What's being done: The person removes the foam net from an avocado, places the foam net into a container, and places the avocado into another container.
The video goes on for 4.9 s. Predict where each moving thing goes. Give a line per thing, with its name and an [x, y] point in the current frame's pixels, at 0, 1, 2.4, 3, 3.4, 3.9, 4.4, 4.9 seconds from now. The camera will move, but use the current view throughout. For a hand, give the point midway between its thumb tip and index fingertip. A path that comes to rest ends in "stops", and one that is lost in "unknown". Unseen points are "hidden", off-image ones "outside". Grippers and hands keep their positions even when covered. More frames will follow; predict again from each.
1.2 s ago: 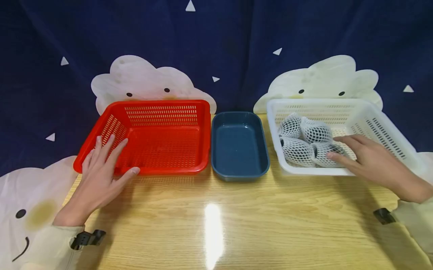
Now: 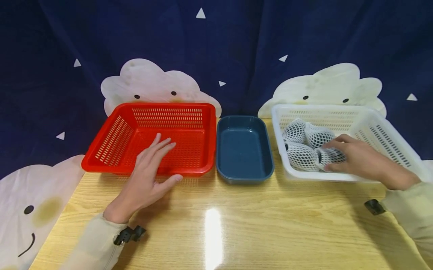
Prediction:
dark green avocado: [330, 157] [325, 158] [330, 149] [332, 143] [314, 148] [292, 161] [274, 175] [257, 182]
white foam net: [330, 156] [327, 158] [330, 149] [331, 143] [314, 149] [293, 163] [275, 178] [256, 185]
left hand: [180, 161] [213, 167] [228, 175] [229, 178] [231, 183] [238, 195] [242, 195] [242, 188]
right hand: [323, 158] [319, 161] [325, 152] [324, 144] [307, 150] [284, 161] [266, 175] [250, 184]

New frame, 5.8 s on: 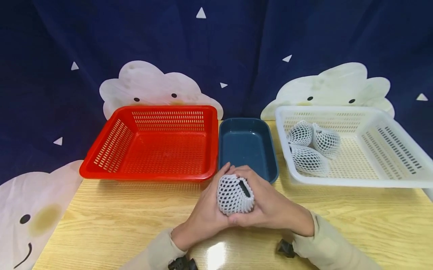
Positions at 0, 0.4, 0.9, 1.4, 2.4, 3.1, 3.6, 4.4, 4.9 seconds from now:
dark green avocado: [235, 195] [237, 193] [238, 194] [239, 197] [240, 200] [239, 202] [239, 209] stops
white foam net: [234, 196] [238, 193] [241, 192] [242, 197] [242, 200] [241, 202] [241, 209] [241, 213] [243, 212]
left hand: [240, 188] [240, 190] [240, 194] [242, 199] [239, 201] [239, 204] [241, 210] [241, 214] [241, 214]
right hand: [230, 197] [234, 195] [257, 179] [256, 189] [255, 194] [253, 197] [253, 204] [255, 210] [256, 206]

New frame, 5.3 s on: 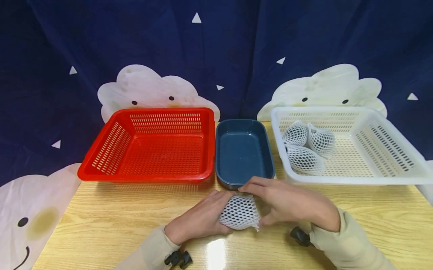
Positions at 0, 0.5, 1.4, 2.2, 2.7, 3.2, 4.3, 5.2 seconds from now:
left hand: [238, 213] [238, 213] [227, 205] [213, 214] [223, 204] [227, 205] [238, 209] [239, 212]

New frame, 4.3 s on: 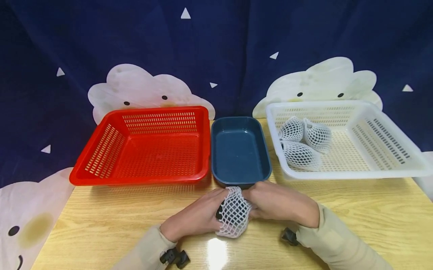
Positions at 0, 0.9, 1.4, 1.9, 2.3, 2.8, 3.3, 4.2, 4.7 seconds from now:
dark green avocado: [231, 212] [231, 212] [230, 213] [229, 213] [226, 212] [222, 211] [218, 209] [215, 203] [211, 200]
left hand: [235, 208] [236, 211] [240, 211] [237, 211] [233, 213] [230, 212] [228, 209] [226, 205] [223, 201]
right hand: [250, 210] [248, 212] [234, 208] [240, 208] [240, 202] [239, 203] [244, 207] stops

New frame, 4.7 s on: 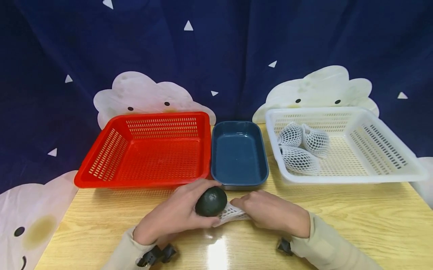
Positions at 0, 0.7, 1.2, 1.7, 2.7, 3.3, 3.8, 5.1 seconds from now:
dark green avocado: [211, 202] [208, 195] [209, 187] [197, 177] [185, 165] [183, 157] [186, 156] [190, 161]
left hand: [223, 203] [218, 195] [214, 185] [204, 175] [192, 165] [191, 159] [193, 160] [195, 168]

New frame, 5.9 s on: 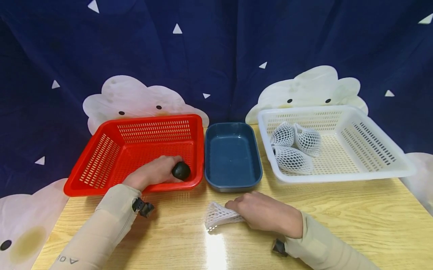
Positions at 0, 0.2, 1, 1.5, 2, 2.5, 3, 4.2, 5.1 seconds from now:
dark green avocado: [181, 171] [181, 171] [177, 168] [148, 158] stops
white foam net: [221, 215] [220, 215] [220, 216] [220, 216] [220, 217] [220, 215] [221, 210] [229, 160] [223, 143]
left hand: [188, 176] [188, 176] [188, 169] [183, 160] [182, 156] [188, 161] [197, 171] [216, 195] [223, 201]
right hand: [241, 213] [241, 212] [240, 213] [240, 213] [239, 213] [236, 210] [238, 204] [248, 162] [242, 144]

